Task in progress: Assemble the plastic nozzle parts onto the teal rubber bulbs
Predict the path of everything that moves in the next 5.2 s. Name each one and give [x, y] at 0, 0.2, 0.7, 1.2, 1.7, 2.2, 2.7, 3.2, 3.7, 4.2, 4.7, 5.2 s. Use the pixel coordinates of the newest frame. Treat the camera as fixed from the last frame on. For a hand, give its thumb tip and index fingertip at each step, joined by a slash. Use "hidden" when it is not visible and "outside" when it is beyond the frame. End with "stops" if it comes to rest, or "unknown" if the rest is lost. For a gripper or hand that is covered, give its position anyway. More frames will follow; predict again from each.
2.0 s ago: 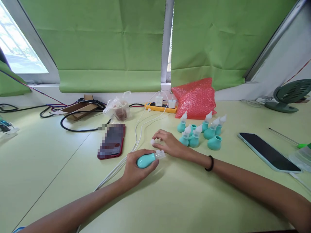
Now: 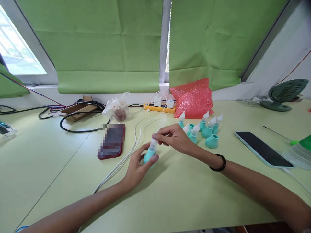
teal rubber bulb: [149, 157] [146, 133] [148, 132] stops
white pointed nozzle tip: [155, 140] [149, 120] stops
clear plastic nozzle connector: [153, 148] [148, 125] stops
clear plastic nozzle connector: hidden hidden hidden hidden hidden [165, 146] [166, 148] [162, 155] [162, 158] [162, 155] [164, 158] [164, 159]
white pointed nozzle tip: [167, 136] [167, 136] hidden hidden hidden [171, 148] [173, 150] hidden hidden hidden hidden hidden
white pointed nozzle tip: [158, 136] [158, 136] [158, 136] [156, 137] [159, 153] stops
left hand: [156, 155]/[155, 148] [143, 146]/[144, 139] [146, 150]/[148, 146] [146, 150]/[146, 145] [153, 158]/[158, 153] [151, 151]/[147, 155] [147, 167]/[152, 169] [158, 154]/[158, 152] [159, 155]/[161, 153] [161, 157]/[165, 153] [160, 159]/[164, 155] [159, 161]/[165, 155]
right hand: [153, 134]/[157, 144] [148, 117]/[155, 127] [145, 120]/[148, 123] [152, 138]/[154, 132] [158, 158]/[154, 148] [170, 150]/[161, 141] [168, 149]/[163, 146] [166, 161]/[163, 162] [166, 161]/[166, 160] [166, 159]/[165, 153] [166, 160]/[163, 157] [166, 163]/[164, 158]

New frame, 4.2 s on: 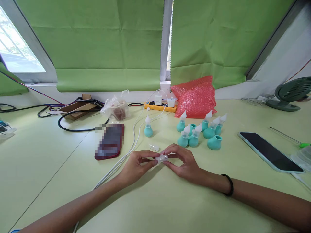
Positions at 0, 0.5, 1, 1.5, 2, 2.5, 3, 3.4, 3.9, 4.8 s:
clear plastic nozzle connector: [162, 158] [163, 161] [163, 162] [162, 164] [160, 167] [160, 168] [160, 162] [161, 163] [160, 162] [163, 166]
left hand: [160, 161]/[164, 156] [159, 163]/[163, 158] [158, 165]/[164, 159] [156, 168]/[162, 157] [158, 171]/[163, 161] [158, 171]/[164, 164] [159, 166]/[160, 159] [159, 166]/[162, 160] [156, 164]/[160, 160] [155, 172]/[158, 174]
right hand: [166, 163]/[164, 157] [165, 164]/[162, 160] [165, 167]/[163, 162] [163, 170]/[163, 162] [162, 174]/[162, 164] [163, 175]/[161, 164] [163, 167]/[158, 157] [162, 169]/[157, 158] [163, 172]/[158, 152] [162, 171]/[158, 165]

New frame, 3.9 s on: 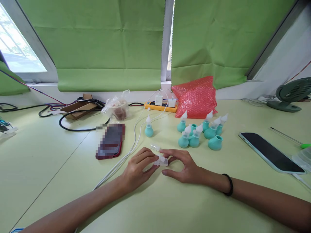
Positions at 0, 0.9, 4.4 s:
left hand: [157, 164]/[161, 160] [157, 172]/[159, 174] [156, 159]/[162, 153]
right hand: [164, 172]/[159, 152] [163, 171]/[159, 164] unknown

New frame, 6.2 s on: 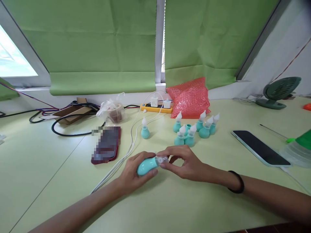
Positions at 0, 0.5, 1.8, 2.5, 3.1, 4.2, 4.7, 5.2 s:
teal rubber bulb: [146, 167] [144, 163] [146, 166] [148, 169] [146, 168] [166, 142] stops
clear plastic nozzle connector: [162, 160] [156, 157] [156, 160] [156, 161] [155, 161] hidden [167, 134] [167, 134]
white pointed nozzle tip: [171, 153] [170, 153] [162, 156] [161, 158] [160, 157] [167, 129] stops
clear plastic nozzle connector: hidden [148, 149] [148, 149] [148, 149] [148, 149] [148, 149] [147, 149] [155, 151]
left hand: [156, 172]/[157, 157] [152, 163]/[153, 156] [155, 166]/[154, 160] [155, 167]/[155, 160] [156, 166]/[158, 168] [127, 141]/[132, 140] [131, 145]/[133, 147] [141, 154]/[146, 153]
right hand: [163, 167]/[156, 156] [170, 156]/[166, 155] [163, 154]/[172, 156] [163, 157]/[172, 157] [162, 154]/[157, 153] [164, 130]/[163, 127] [147, 167]/[142, 153] [155, 159]/[150, 157]

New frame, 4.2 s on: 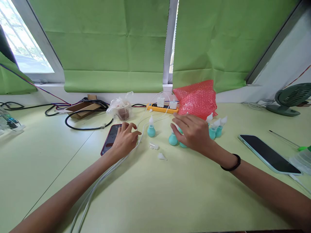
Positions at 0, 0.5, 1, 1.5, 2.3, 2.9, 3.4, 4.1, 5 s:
clear plastic nozzle connector: [154, 146] [154, 146] [162, 148] [164, 158] [165, 158] [167, 158] [167, 159] [167, 158] [164, 155]
left hand: [137, 136]/[141, 136] [140, 140]/[141, 143] [150, 148]/[155, 148] [157, 155]/[161, 150] [162, 158]/[164, 155] [162, 158]/[167, 155] [159, 155]/[168, 155] [164, 156]/[167, 156] [165, 160]/[163, 150]
right hand: [173, 127]/[172, 125] [155, 162]/[150, 148] [162, 155]/[158, 153] [164, 162]/[159, 154] [163, 162]/[162, 157] [163, 164]/[163, 157] [163, 163]/[164, 156] [164, 161]/[167, 158] [165, 161]/[164, 152]

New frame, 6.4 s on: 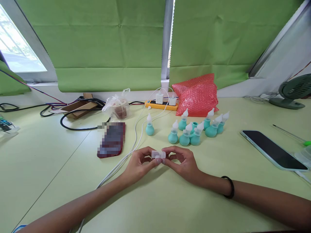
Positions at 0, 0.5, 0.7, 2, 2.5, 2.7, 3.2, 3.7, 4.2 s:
teal rubber bulb: [194, 126] [194, 126] [194, 126] [194, 126] [196, 125] [196, 124] [189, 156] [171, 167] [178, 163]
left hand: [163, 160]/[160, 160] [161, 159]/[158, 167] [162, 161]/[160, 162] [159, 159]/[154, 164] [161, 158]/[158, 165] [161, 159]/[161, 160] [158, 157]/[157, 162] [159, 156]/[159, 149] [162, 159]/[163, 165]
right hand: [162, 160]/[161, 154] [162, 162]/[160, 155] [163, 161]/[161, 153] [203, 99]/[200, 99] [199, 124]/[195, 124] [197, 122]/[198, 121] [197, 161]/[188, 150] [171, 173]/[165, 164] [170, 167]/[170, 157]

